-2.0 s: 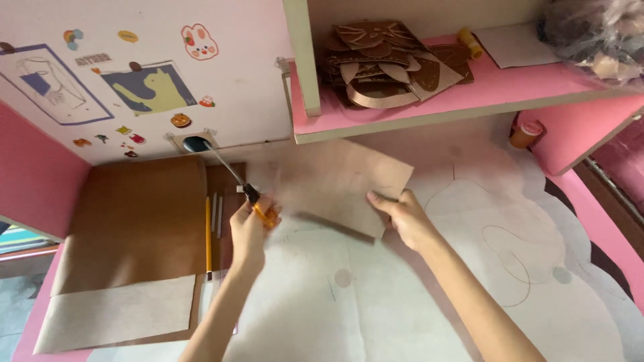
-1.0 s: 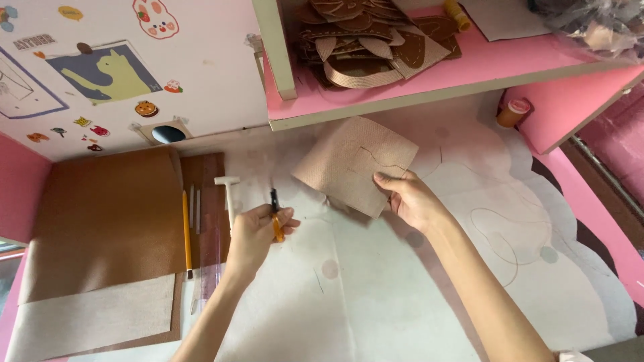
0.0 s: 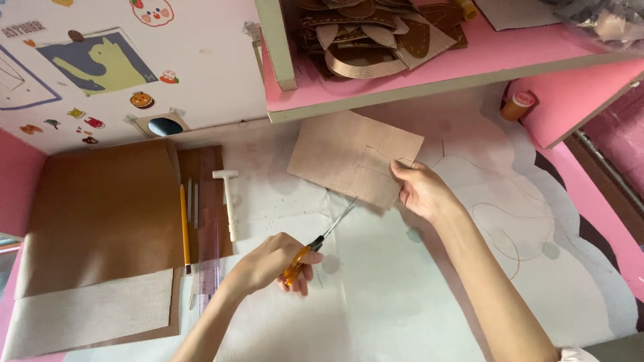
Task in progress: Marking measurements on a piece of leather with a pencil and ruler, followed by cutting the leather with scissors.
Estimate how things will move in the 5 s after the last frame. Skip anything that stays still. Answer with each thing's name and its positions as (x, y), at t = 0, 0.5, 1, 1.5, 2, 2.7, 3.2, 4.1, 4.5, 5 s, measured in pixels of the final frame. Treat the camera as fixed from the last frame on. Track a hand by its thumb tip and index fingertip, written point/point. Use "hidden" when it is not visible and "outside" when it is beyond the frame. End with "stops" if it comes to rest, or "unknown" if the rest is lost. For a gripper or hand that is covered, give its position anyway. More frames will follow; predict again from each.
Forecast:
orange and black scissors: (320, 241) (320, 217) (326, 217) stops
beige marked leather piece: (354, 159) (347, 154) (358, 155) (369, 157) stops
left hand: (319, 258)/(314, 280) (323, 242)/(319, 260) (319, 244)/(312, 255) (317, 245)/(313, 252) stops
right hand: (390, 165)/(393, 164) (392, 163)/(390, 162) (393, 161)/(385, 157) stops

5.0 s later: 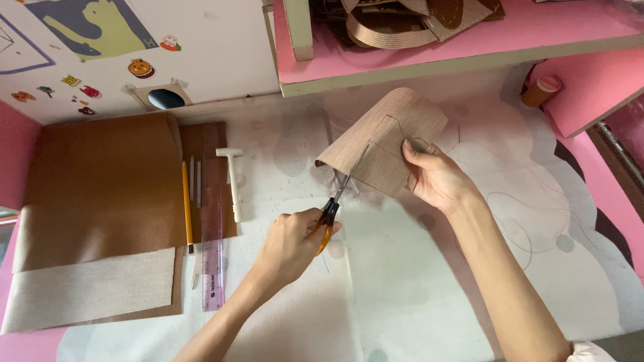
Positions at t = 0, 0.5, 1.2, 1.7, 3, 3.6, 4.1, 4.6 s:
beige marked leather piece: (382, 142) (382, 143) (382, 142) (381, 143) (366, 149) (365, 149) (365, 152) (357, 158)
right hand: (406, 145)/(393, 139) (405, 145)/(394, 141) (405, 144)/(393, 141) (405, 145)/(394, 140) (388, 154)/(375, 147) (388, 154)/(376, 149) (389, 153)/(377, 147) (380, 160)/(368, 158)

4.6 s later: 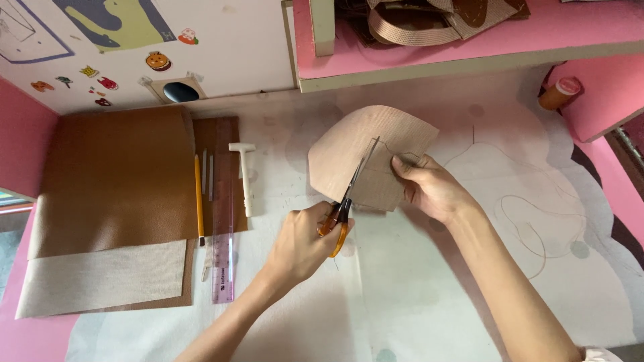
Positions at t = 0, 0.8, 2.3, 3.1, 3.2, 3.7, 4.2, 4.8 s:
orange and black scissors: (346, 200) (345, 198) (343, 192) (342, 190) (343, 190) (334, 187) (315, 175) (283, 159)
beige marked leather piece: (370, 156) (364, 161) (359, 169) (358, 168) (362, 170) (371, 164) (392, 142) (351, 150)
left hand: (339, 229)/(335, 230) (336, 225)/(338, 234) (336, 223)/(333, 237) (333, 224)/(334, 235) (335, 222)/(336, 233) (321, 220)/(317, 208) (331, 206)/(327, 200) (312, 188)/(301, 188)
right hand: (393, 159)/(381, 157) (387, 161)/(372, 158) (379, 169)/(366, 169) (379, 177)/(366, 168) (373, 182)/(363, 169) (387, 163)/(379, 170) (386, 163)/(386, 161) (369, 168)/(368, 171)

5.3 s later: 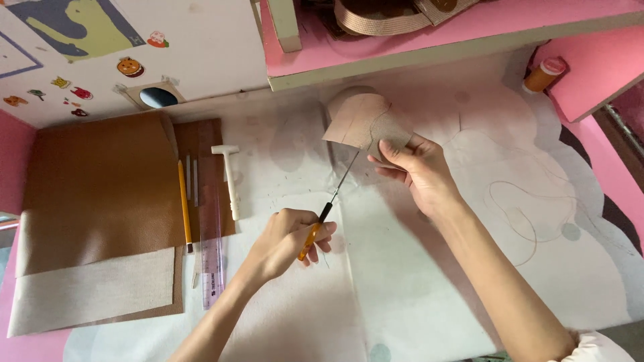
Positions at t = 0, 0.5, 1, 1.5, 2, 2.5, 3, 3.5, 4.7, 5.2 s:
beige marked leather piece: (365, 124) (351, 135) (351, 138) (352, 139) (351, 139) (351, 140) (351, 140) (352, 140) (348, 147) (352, 150)
left hand: (333, 229)/(329, 245) (327, 227)/(318, 236) (322, 226)/(314, 238) (320, 228)/(317, 236) (320, 230)/(317, 237) (321, 229)/(317, 238) (320, 228)/(316, 237) (317, 226)/(317, 233) (320, 230)/(324, 221) (319, 227)/(320, 221)
right hand: (382, 141)/(382, 141) (361, 159)/(362, 154) (358, 160)/(356, 154) (357, 161)/(356, 156) (356, 162)/(354, 158) (356, 163)/(355, 160) (356, 163)/(356, 159) (356, 162)/(355, 157) (346, 173)/(343, 161) (363, 157)/(354, 158)

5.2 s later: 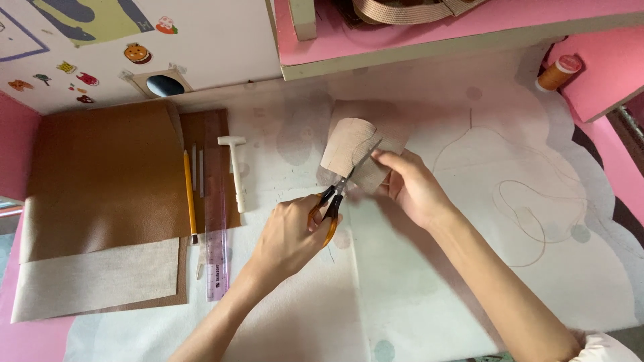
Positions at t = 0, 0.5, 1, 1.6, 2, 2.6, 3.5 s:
left hand: (326, 222)/(327, 215) (336, 214)/(329, 207) (334, 215)/(328, 205) (335, 215)/(329, 209) (336, 215)/(331, 207) (338, 211)/(329, 207) (325, 208)/(320, 210)
right hand: (373, 152)/(364, 152) (359, 158)/(366, 151) (355, 161)/(359, 152) (358, 164)/(358, 150) (358, 163)/(359, 148) (354, 156)/(356, 146) (365, 161)/(371, 146)

